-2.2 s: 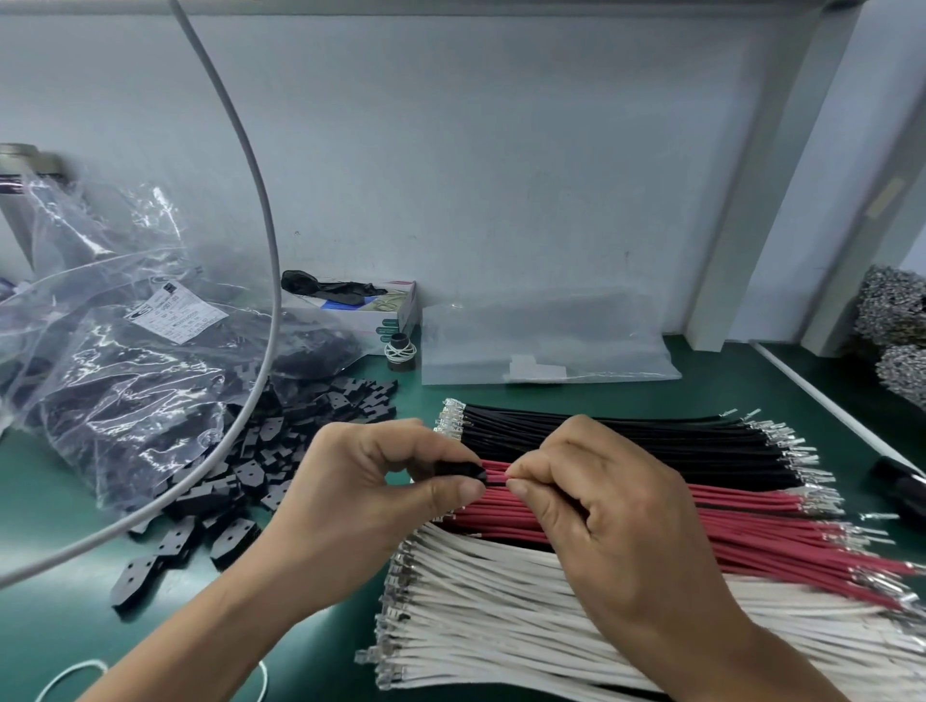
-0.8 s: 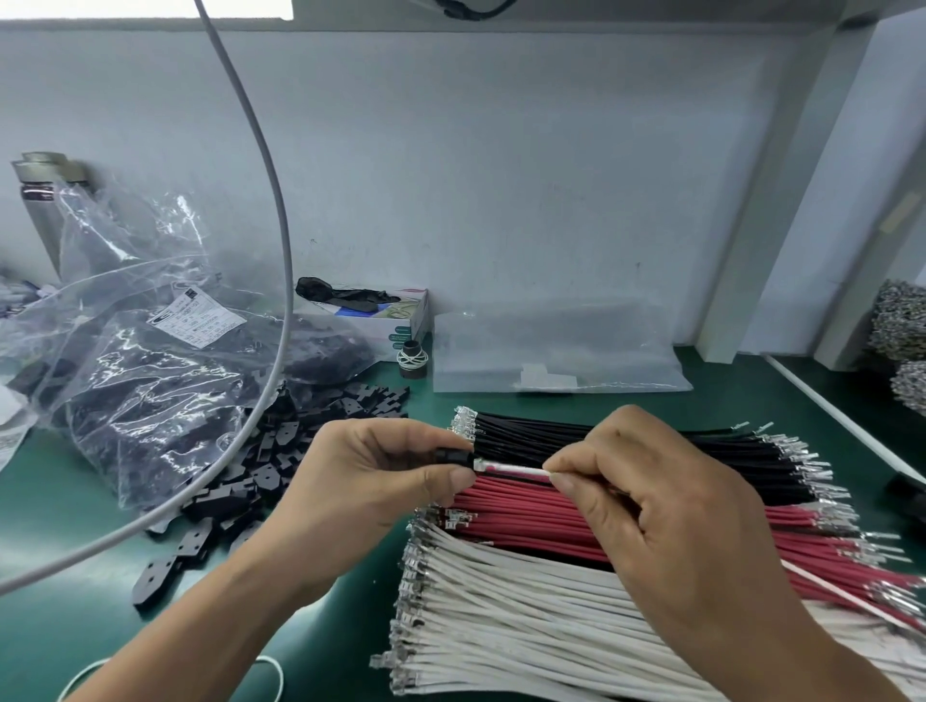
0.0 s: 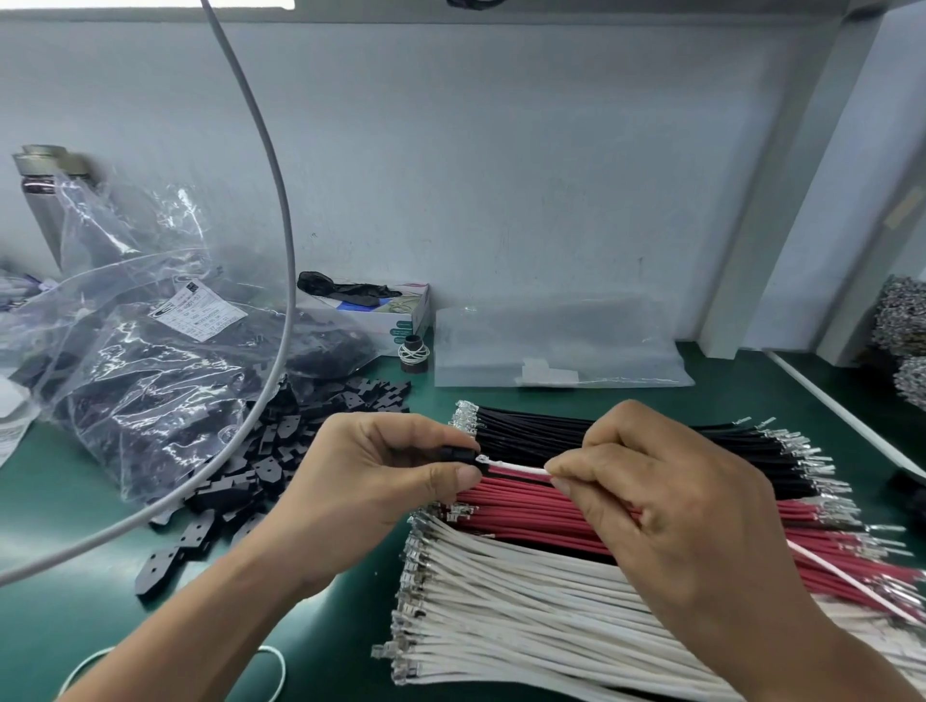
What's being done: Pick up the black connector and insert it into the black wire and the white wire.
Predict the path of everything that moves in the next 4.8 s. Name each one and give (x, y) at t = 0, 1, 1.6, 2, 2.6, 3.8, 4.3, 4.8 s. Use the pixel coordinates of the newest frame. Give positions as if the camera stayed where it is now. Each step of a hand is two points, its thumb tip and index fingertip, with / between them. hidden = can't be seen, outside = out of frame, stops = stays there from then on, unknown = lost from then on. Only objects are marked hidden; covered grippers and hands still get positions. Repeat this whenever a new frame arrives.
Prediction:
black connector with black and red wires: (457, 454) (461, 461) hidden hidden (914, 500) hidden hidden hidden
white wire: (532, 470) (508, 471) hidden hidden outside hidden hidden hidden
black connector: hidden hidden hidden hidden hidden (444, 444) (462, 459) (464, 461)
right hand: (556, 476)/(553, 474) (524, 464)/(531, 478) unknown

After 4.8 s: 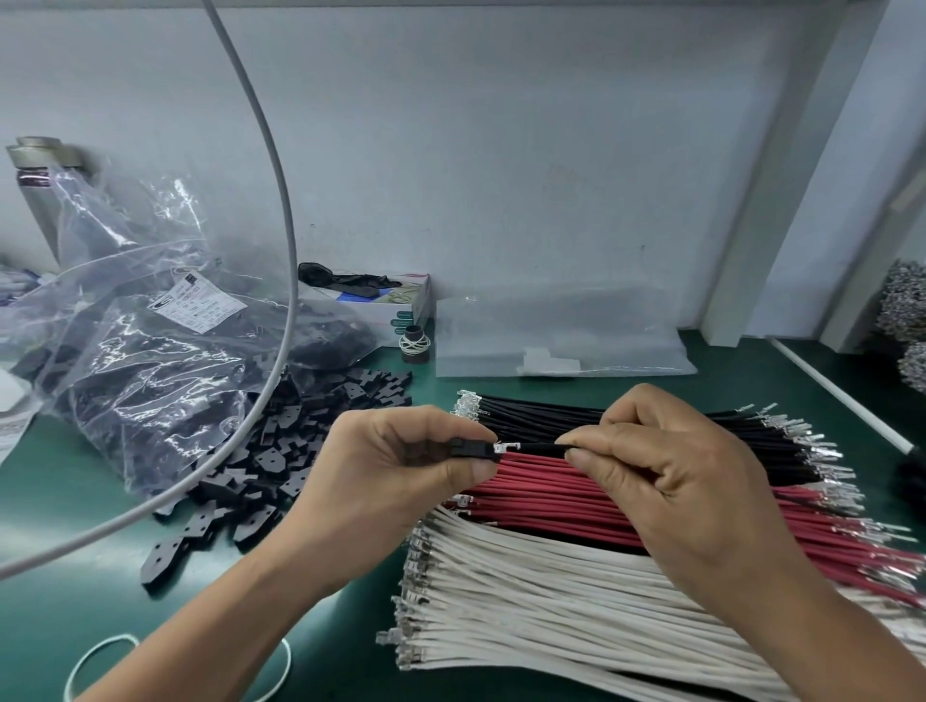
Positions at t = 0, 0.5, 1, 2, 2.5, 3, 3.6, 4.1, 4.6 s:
black connector: (466, 449) (463, 456) (473, 468) (476, 473) (433, 416) (432, 413) (456, 425) (464, 439) (465, 443)
black wire: (550, 449) (529, 464) (523, 471) (516, 478) (631, 436) (672, 442) (737, 467) hidden hidden
red wire: hidden hidden hidden hidden (507, 477) (523, 455) (536, 439) (535, 454) (525, 449)
left hand: (492, 475)/(495, 434) (484, 472)/(490, 447) (489, 482)/(501, 459) (499, 487)/(508, 462) (454, 433)/(454, 396) (449, 433)/(453, 394) (466, 445)/(474, 408) (470, 460)/(487, 426) (467, 459)/(486, 434)
right hand: (577, 457)/(552, 444) (545, 467)/(528, 463) (535, 466)/(522, 473) (520, 472)/(519, 481) (507, 494)/(506, 485) (553, 458)/(526, 453) (565, 442)/(540, 440) (561, 447)/(543, 451) (567, 463)/(545, 454)

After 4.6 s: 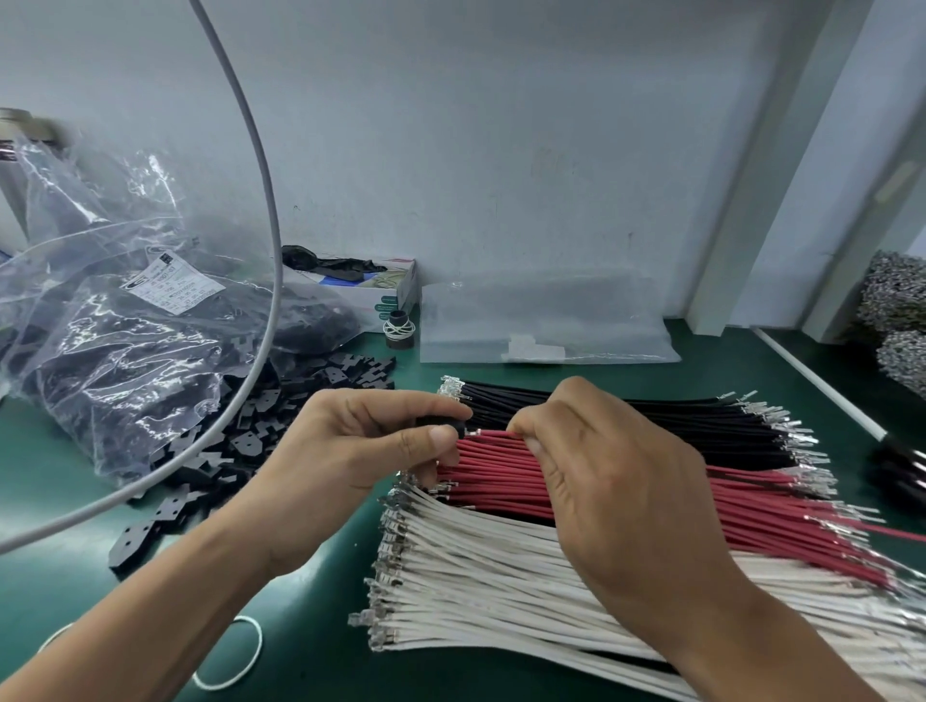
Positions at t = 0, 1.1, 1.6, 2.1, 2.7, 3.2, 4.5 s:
black connector: (441, 426) (423, 415) (424, 415) (425, 418) (424, 413) (429, 418) (435, 441)
red wire: (503, 433) (501, 430) (602, 457) (507, 437) hidden hidden hidden
white wire: hidden hidden (478, 524) (487, 472) (502, 430) (502, 436) (502, 440)
left hand: (442, 441)/(463, 417) (443, 433)/(446, 412) (444, 434)/(447, 411) (435, 443)/(442, 411) (434, 441)/(443, 410) (437, 448)/(447, 420) (455, 466)/(465, 445)
right hand: (544, 446)/(522, 437) (506, 466)/(516, 468) (466, 525)/(472, 515) (506, 477)/(474, 473) (529, 428)/(525, 441) stops

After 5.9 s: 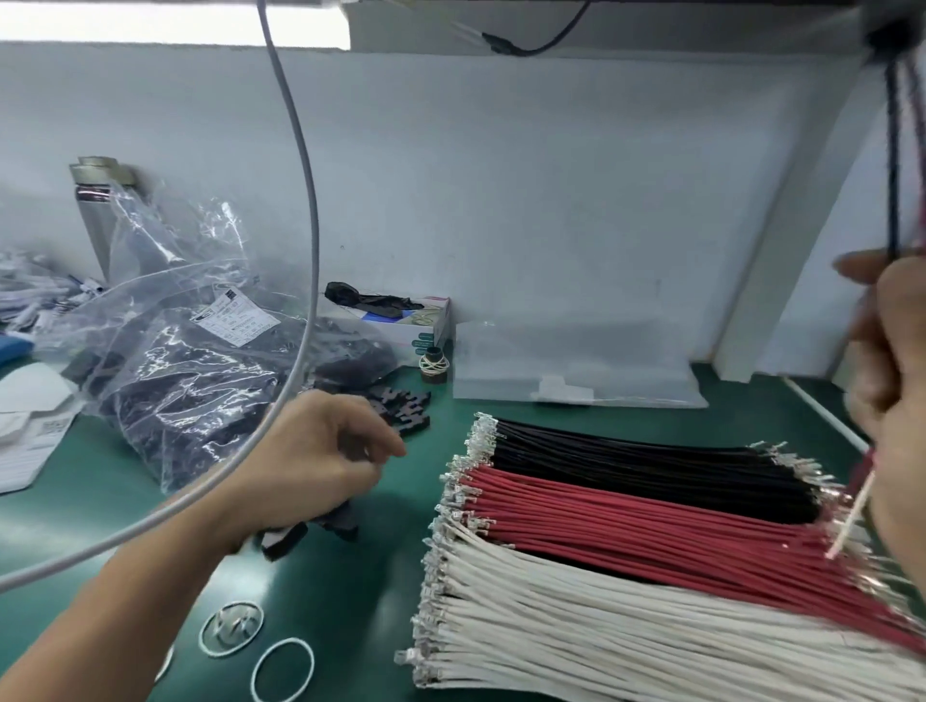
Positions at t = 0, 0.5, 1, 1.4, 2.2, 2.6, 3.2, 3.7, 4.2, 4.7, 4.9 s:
black connector: hidden (361, 478) (408, 436) (422, 443) (424, 440) (426, 445) (460, 442) (495, 463) (500, 469) stops
black wire: hidden hidden hidden (653, 451) (705, 435) (721, 426) (585, 452) (565, 468) (563, 480) stops
left hand: (382, 470)/(411, 460) (346, 504)/(348, 471) (419, 462)/(428, 434) (433, 454)/(447, 435) (430, 446)/(444, 430) (435, 449)/(449, 434) (469, 460)/(480, 423) (511, 493)/(511, 450) (508, 496)/(515, 455) (513, 501)/(519, 462) (512, 499)/(518, 465)

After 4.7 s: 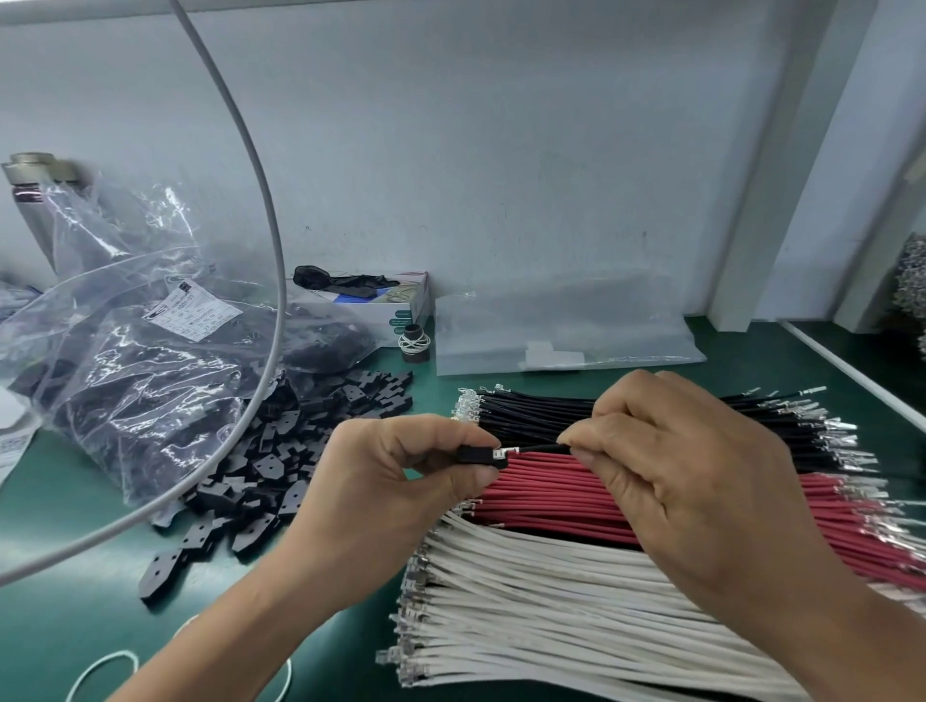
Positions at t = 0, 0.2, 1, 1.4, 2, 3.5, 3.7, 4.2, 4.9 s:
black connector: (477, 456) (478, 450) (472, 454) (484, 466) (448, 423) (447, 409) (447, 411) (458, 425) (466, 426)
black wire: (550, 447) (551, 450) (543, 449) (527, 464) (533, 434) hidden hidden hidden hidden
red wire: hidden hidden hidden hidden hidden (546, 429) (545, 427) (544, 449) (521, 447)
left hand: (493, 478)/(498, 436) (492, 476)/(496, 439) (483, 479)/(493, 446) (493, 487)/(502, 457) (456, 442)/(457, 399) (433, 415)/(448, 406) (452, 424)/(455, 409) (450, 423)/(462, 420) (486, 457)/(486, 407)
right hand: (582, 438)/(574, 443) (582, 455)/(563, 459) (566, 451)/(553, 457) (540, 464)/(539, 473) (531, 471)/(535, 458) (575, 443)/(562, 448) (572, 437)/(562, 449) (567, 451)/(570, 478) (540, 433)/(554, 471)

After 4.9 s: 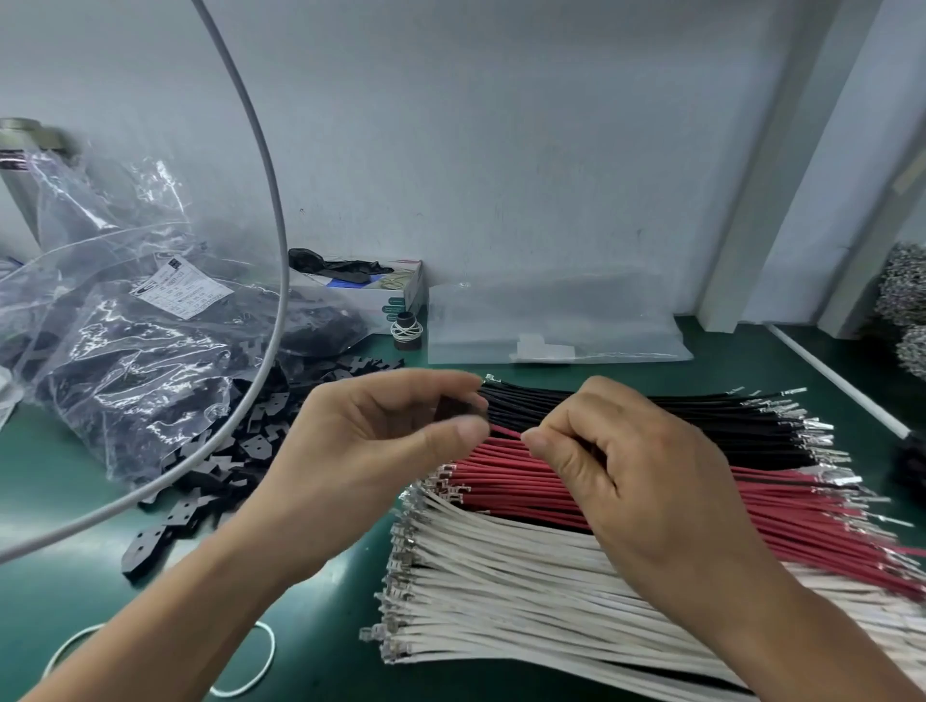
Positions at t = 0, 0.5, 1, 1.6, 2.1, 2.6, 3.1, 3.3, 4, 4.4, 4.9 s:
black connector: (457, 411) (450, 434) (430, 422) (434, 418) (438, 420) (443, 422) (455, 439) (461, 436) (457, 431) (459, 440) (424, 377)
black wire: hidden hidden hidden hidden hidden (764, 478) (755, 479) (752, 480) (584, 461) (578, 463) (559, 409)
red wire: (511, 433) (503, 447) (625, 457) (562, 445) (512, 435) (508, 439) (504, 443) (504, 443) (501, 443) (499, 443) (556, 408)
white wire: hidden hidden (483, 537) (521, 439) (521, 445) (517, 442) (504, 447) (512, 445) (500, 439) (497, 447) (571, 410)
left hand: (476, 441)/(478, 393) (480, 454)/(485, 439) (460, 442)/(456, 421) (452, 441)/(453, 416) (448, 443)/(453, 416) (458, 449)/(464, 417) (468, 465)/(473, 437) (472, 464)/(474, 433) (475, 453)/(481, 426) (479, 463)/(482, 434) (431, 392)/(441, 366)
right hand: (530, 419)/(542, 458) (513, 447)/(531, 477) (460, 529)/(464, 504) (539, 455)/(542, 468) (538, 456)/(535, 457) (533, 451)/(535, 459) (522, 446)/(523, 459) (525, 450)/(526, 459) (518, 443)/(513, 449) (513, 444)/(513, 453) (569, 415)/(564, 408)

